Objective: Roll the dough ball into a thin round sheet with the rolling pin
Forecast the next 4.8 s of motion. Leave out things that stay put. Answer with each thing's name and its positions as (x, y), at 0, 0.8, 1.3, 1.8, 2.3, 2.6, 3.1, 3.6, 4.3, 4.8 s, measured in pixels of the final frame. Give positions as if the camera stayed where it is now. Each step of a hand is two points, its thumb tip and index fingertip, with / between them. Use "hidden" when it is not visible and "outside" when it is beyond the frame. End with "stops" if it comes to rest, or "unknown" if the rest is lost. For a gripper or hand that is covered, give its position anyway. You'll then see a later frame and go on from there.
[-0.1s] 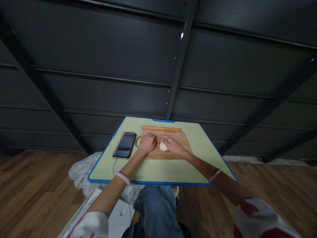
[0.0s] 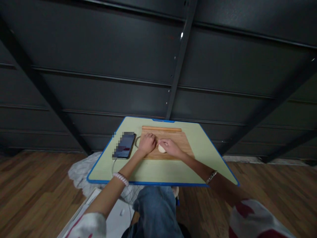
white dough ball: (162, 148) (164, 141) (161, 148) (163, 142) (162, 146) (159, 146) (167, 139) (165, 143) (163, 140) (164, 145)
right hand: (159, 141)/(157, 146) (169, 133)/(166, 130) (158, 140)/(155, 146) (167, 131)/(163, 139) (162, 141)/(156, 143) (153, 149)/(154, 150) (171, 130)/(168, 130) (161, 133)/(160, 139) (169, 129)/(165, 134) (161, 137)/(159, 144)

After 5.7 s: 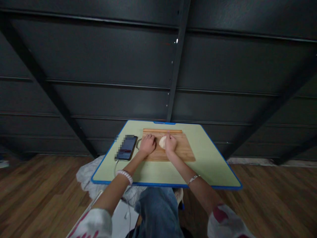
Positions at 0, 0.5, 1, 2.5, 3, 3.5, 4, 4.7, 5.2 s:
white dough ball: (163, 143) (157, 148) (159, 148) (165, 141) (170, 144) (164, 145) (167, 144) (161, 147) (166, 141)
left hand: (153, 141)/(154, 140) (154, 142)/(155, 141) (149, 139)/(153, 139) stops
right hand: (169, 132)/(163, 136) (155, 143)/(154, 146) (153, 138)/(156, 145) (169, 130)/(166, 137) (171, 137)/(167, 137) (156, 138)/(160, 144) (173, 137)/(167, 140) (157, 136)/(156, 145) (172, 132)/(167, 135)

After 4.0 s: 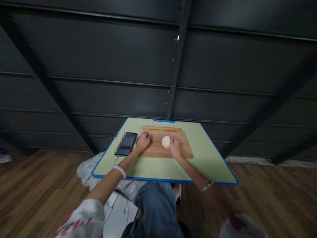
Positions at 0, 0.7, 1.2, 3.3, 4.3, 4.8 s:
white dough ball: (166, 141) (161, 144) (165, 138) (169, 135) hidden (167, 138)
left hand: (148, 137)/(151, 139) (148, 138)/(152, 139) (147, 138)/(151, 139) (174, 135)/(173, 136) (177, 139)/(173, 141) (169, 130)/(169, 133)
right hand: (172, 135)/(167, 137) (156, 134)/(155, 142) (171, 129)/(167, 133) (184, 140)/(184, 137) (183, 139)/(182, 135) (181, 142)/(181, 136)

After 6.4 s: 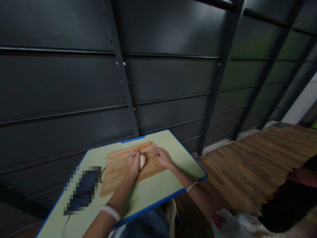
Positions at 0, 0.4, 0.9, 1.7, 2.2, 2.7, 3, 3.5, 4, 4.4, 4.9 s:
white dough ball: (141, 161) (136, 166) (137, 165) (138, 164) (147, 168) (139, 159) (136, 163) (149, 166) (143, 159) (137, 165) (148, 165)
left hand: (139, 151)/(141, 155) (135, 159)/(136, 156) unknown

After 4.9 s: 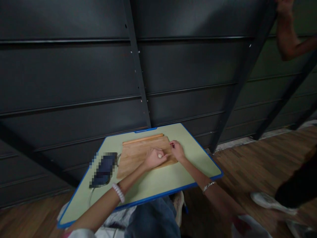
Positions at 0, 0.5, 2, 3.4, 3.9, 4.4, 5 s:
white dough ball: (160, 155) hidden (149, 153) (142, 156) (156, 154) (153, 153) (149, 152)

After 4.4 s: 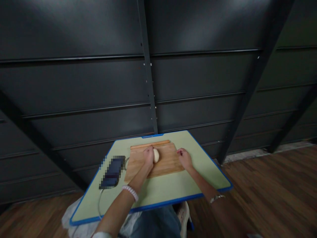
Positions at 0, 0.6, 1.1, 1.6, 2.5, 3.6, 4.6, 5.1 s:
white dough ball: (160, 159) (156, 158) (160, 160) (160, 159) (160, 158) hidden (149, 160) (157, 159)

